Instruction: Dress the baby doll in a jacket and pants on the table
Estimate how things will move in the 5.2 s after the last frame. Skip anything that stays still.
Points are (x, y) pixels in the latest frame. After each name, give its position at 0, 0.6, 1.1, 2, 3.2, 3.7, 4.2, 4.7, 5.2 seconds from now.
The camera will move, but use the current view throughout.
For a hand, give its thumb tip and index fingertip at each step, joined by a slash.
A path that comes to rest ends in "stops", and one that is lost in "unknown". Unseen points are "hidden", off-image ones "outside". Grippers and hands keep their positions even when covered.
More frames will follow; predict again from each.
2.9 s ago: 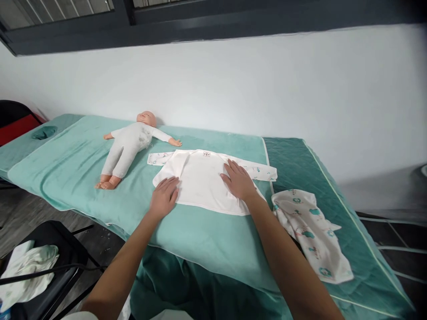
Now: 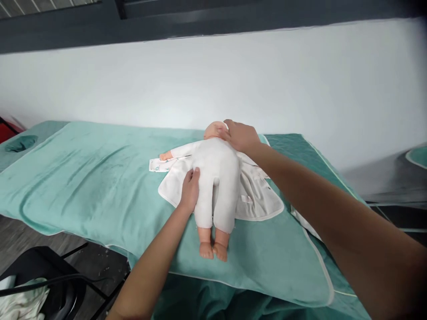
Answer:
baby doll with white cloth body: (216, 167) (218, 164) (234, 171) (240, 175) (239, 176) (228, 172) (219, 171) stops
white patterned baby jacket: (244, 191) (191, 183) (203, 186) (205, 190) (206, 185) (202, 187) (195, 178) (205, 179) (203, 176)
left hand: (200, 168)/(204, 170) (188, 169)/(189, 167) (179, 160)/(180, 164) (188, 162)/(188, 164) (186, 166)/(184, 170) (200, 151)/(199, 159) (203, 152)/(200, 158) (202, 156)/(205, 156) (222, 158)/(224, 151)
right hand: (219, 131)/(225, 126) (179, 155)/(182, 149) (186, 157)/(190, 152) (190, 162)/(194, 158) (261, 161)/(257, 155) (249, 167)/(249, 154) (239, 175)/(237, 157) stops

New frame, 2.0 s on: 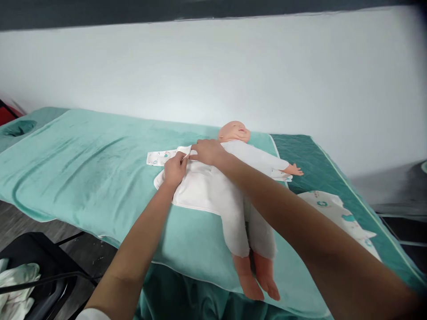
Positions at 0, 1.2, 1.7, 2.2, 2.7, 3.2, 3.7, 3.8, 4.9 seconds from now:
baby doll with white cloth body: (240, 173) (240, 174) (228, 170) (219, 168) stops
white patterned baby jacket: (203, 187) (202, 182) (198, 184) (190, 174) (200, 175) (200, 172) (199, 172) (199, 172) (194, 173)
left hand: (186, 157)/(186, 159) (184, 161)/(182, 165) (200, 145)/(198, 153) (203, 146)/(199, 153) (201, 150)/(204, 151) (223, 154)/(225, 147) (186, 207)/(190, 193) (186, 202)/(192, 197) (150, 160)/(153, 150)
right hand: (189, 156)/(193, 153) (264, 160)/(261, 154) (251, 166)/(252, 152) (240, 173)/(239, 155) stops

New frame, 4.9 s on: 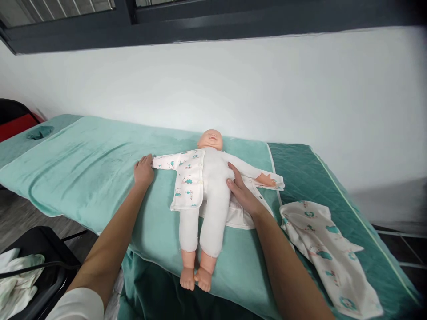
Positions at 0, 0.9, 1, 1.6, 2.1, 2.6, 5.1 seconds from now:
baby doll with white cloth body: (208, 176) (206, 176) (205, 176) (207, 176) (208, 176) (209, 178) (200, 174)
white patterned baby jacket: (189, 178) (187, 178) (187, 177) (190, 177) (191, 169) (245, 194) (270, 182)
left hand: (149, 164)/(152, 155) (173, 208)/(174, 209) (170, 209)/(171, 209) (186, 209)/(190, 192) (211, 201)/(210, 178) (224, 159)/(224, 152) (237, 167)/(235, 167)
right hand: (227, 179)/(228, 163) (224, 185)/(227, 164) (223, 184)/(226, 165) (224, 182)/(226, 163) (227, 177)/(228, 162) (275, 169)/(273, 167) (296, 149)/(280, 158)

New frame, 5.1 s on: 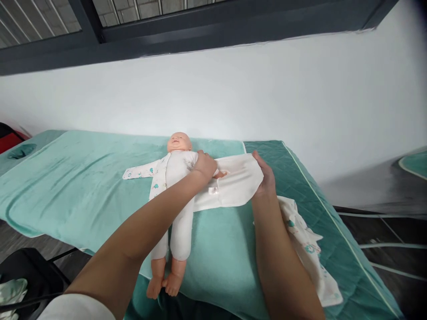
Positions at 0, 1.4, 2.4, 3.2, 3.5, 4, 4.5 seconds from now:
white patterned baby jacket: (225, 184) (185, 180) (174, 181) (168, 183) (165, 182) (152, 185) (163, 183)
left hand: (210, 170)/(210, 170) (179, 151)/(182, 147) (155, 211)/(156, 203) (154, 209)/(156, 204) (153, 211)/(155, 205) (152, 214)/(155, 211) (148, 213)/(152, 215)
right hand: (253, 150)/(243, 159) (202, 177)/(201, 178) (203, 205)/(210, 196) (185, 194)/(190, 184) (186, 180)/(187, 182) (178, 187)/(178, 186) (185, 206)/(182, 205)

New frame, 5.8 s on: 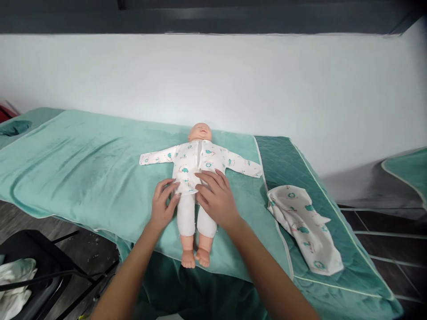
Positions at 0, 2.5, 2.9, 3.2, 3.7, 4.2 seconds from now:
white patterned baby jacket: (199, 164) (204, 163) (206, 158) (206, 158) (206, 156) (206, 152)
left hand: (176, 194)/(179, 184) (187, 152)/(192, 153) (176, 140)/(184, 142) (152, 143)/(156, 140) (158, 153)/(153, 148) (195, 177)/(195, 169)

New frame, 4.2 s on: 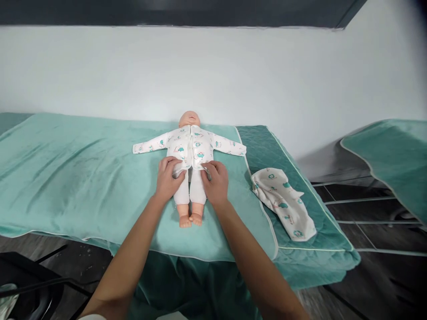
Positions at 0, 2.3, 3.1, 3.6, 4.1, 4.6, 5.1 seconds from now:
white patterned baby jacket: (191, 146) (167, 148) stops
white patterned baby pants: (283, 202) (196, 175) (183, 180) (205, 178) (213, 173) (186, 150) (208, 175)
left hand: (183, 171)/(182, 163) (193, 168)/(191, 174) (176, 161)/(189, 159) (157, 160)/(161, 159) (214, 209)/(213, 183) (138, 65)/(134, 79) (147, 88)/(152, 105)
right hand: (204, 170)/(201, 166) (204, 188)/(208, 172) (194, 200)/(197, 188) (228, 156)/(230, 157) (232, 134)/(233, 132) (227, 131)/(234, 120) outside/(260, 84)

